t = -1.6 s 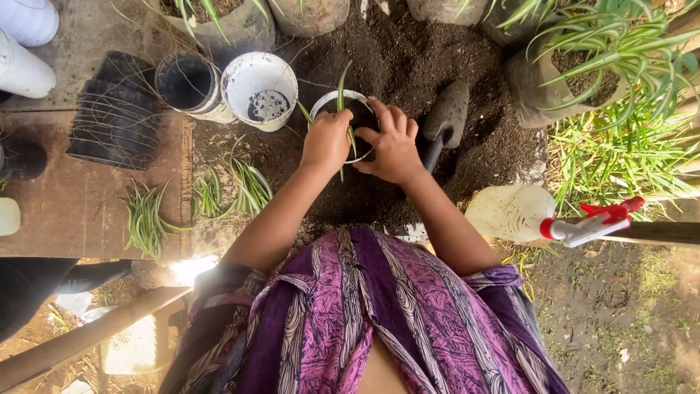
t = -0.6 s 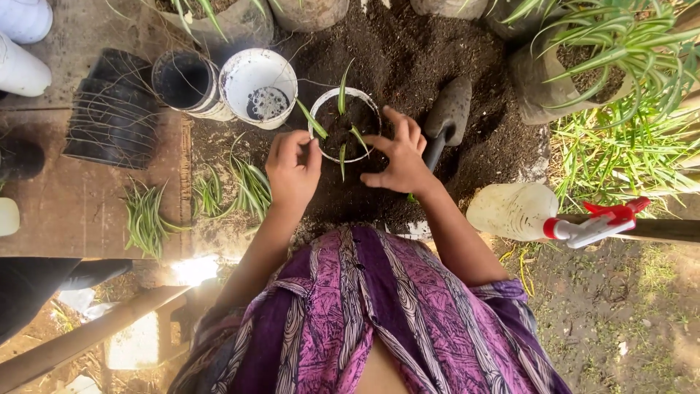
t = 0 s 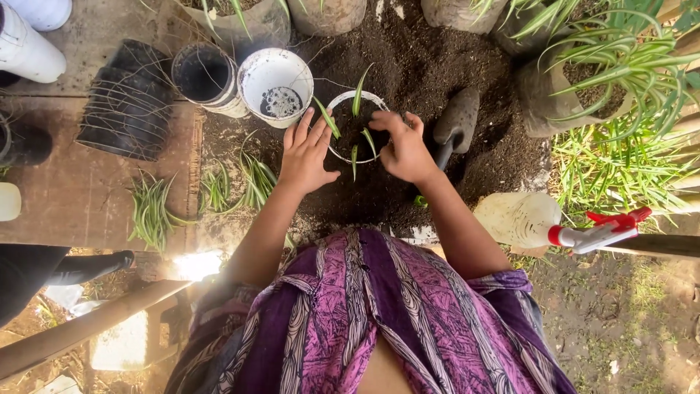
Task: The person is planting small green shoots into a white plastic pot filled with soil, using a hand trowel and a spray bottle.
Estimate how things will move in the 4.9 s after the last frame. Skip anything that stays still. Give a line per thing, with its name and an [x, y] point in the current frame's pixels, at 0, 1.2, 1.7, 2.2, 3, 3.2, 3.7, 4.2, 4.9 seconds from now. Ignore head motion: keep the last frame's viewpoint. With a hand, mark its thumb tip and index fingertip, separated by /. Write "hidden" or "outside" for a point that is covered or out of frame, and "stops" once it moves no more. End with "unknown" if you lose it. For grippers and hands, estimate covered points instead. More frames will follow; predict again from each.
hand trowel with black and green handle: [450, 143] [474, 151] [448, 186] [442, 180] [441, 176] [438, 207] [436, 200] [418, 191] [428, 184]
left hand: [337, 171]/[332, 120] [370, 176]/[323, 112] [370, 166]/[322, 115] [367, 165]/[321, 114] [368, 164]/[322, 114] [366, 164]/[320, 114] [362, 179]/[314, 140] [363, 178]/[334, 149] [342, 156]/[316, 124]
right hand: [392, 152]/[375, 117] [455, 179]/[471, 166] [456, 202]/[454, 188] [460, 201]/[450, 180] [453, 203]/[452, 182] [457, 228]/[451, 214] [459, 229]/[449, 203] [440, 221]/[435, 193] [443, 205]/[439, 188]

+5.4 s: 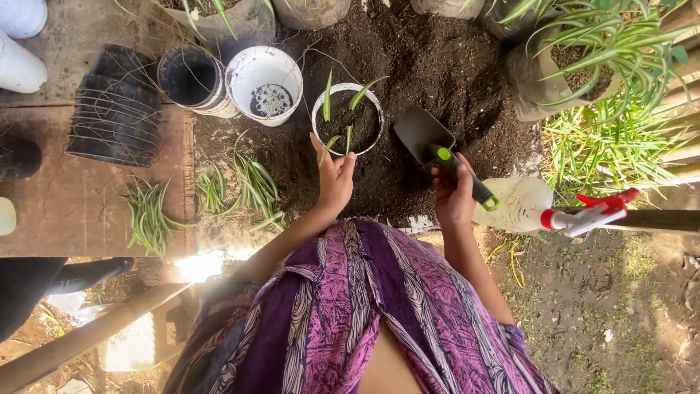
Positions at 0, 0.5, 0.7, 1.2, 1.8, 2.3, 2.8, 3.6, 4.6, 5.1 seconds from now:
hand trowel with black and green handle: [443, 154] [436, 147] [416, 148] [467, 158] [460, 158] [434, 150] [456, 160] [435, 146] [406, 139] [428, 150]
left hand: [353, 153]/[311, 134] [344, 149]/[306, 127] [348, 149]/[309, 136] [336, 147]/[311, 126] [330, 147]/[315, 119] [346, 155]/[317, 129] [329, 146]/[311, 117] [349, 123]/[342, 121] [344, 123]/[340, 127] [339, 125]/[334, 120]
right hand: [464, 165]/[461, 153] [461, 157]/[458, 143] [430, 161]/[435, 142] [487, 173]/[491, 157] [482, 168]/[480, 156] [450, 160]/[452, 144] [471, 171]/[474, 158] [454, 157]/[456, 141] [411, 152]/[408, 136] [428, 172]/[432, 156]

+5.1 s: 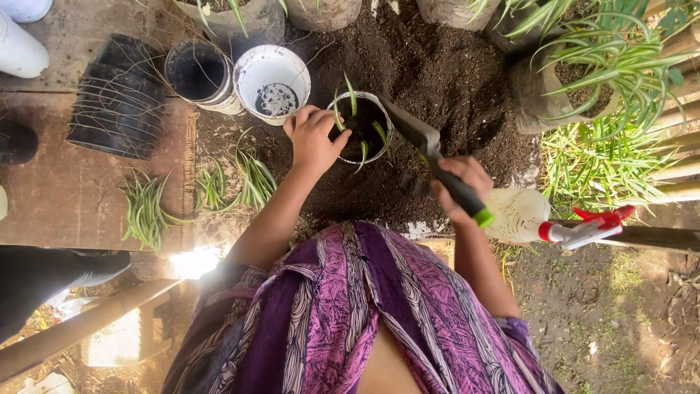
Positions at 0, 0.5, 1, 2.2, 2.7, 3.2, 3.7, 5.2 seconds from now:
hand trowel with black and green handle: [433, 156] [442, 159] [457, 166] [457, 150] [420, 137] stops
left hand: [345, 127]/[340, 121] [345, 134]/[335, 133] [374, 179]/[370, 115] [365, 162]/[347, 119] [366, 175]/[346, 134] [350, 141]/[342, 102] [358, 161]/[353, 106] [357, 167]/[352, 145]
right hand: [431, 178]/[436, 162] [453, 170]/[460, 159] [467, 173]/[474, 164] [452, 164]/[465, 154] [421, 155]/[398, 141] [388, 138]/[368, 136] [414, 127]/[386, 114] [554, 232]/[572, 232]

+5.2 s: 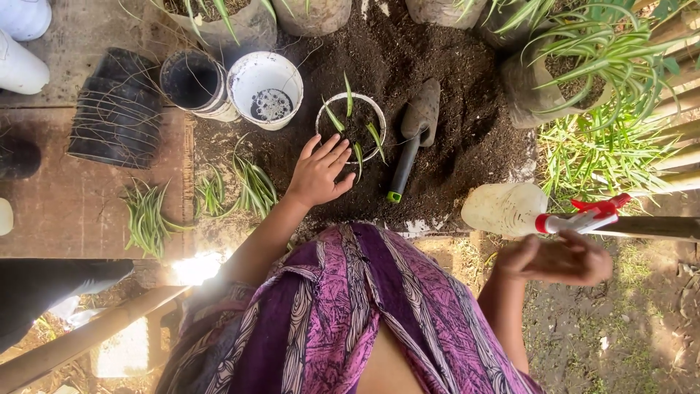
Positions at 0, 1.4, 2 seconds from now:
spray bottle with red and white trigger: [530, 214] [511, 238] [512, 234]
left hand: [353, 172]/[348, 150] [314, 177]/[299, 155] [321, 174]/[314, 157]
right hand: [550, 233]/[568, 233] [522, 242]/[512, 216] [526, 225]/[522, 224]

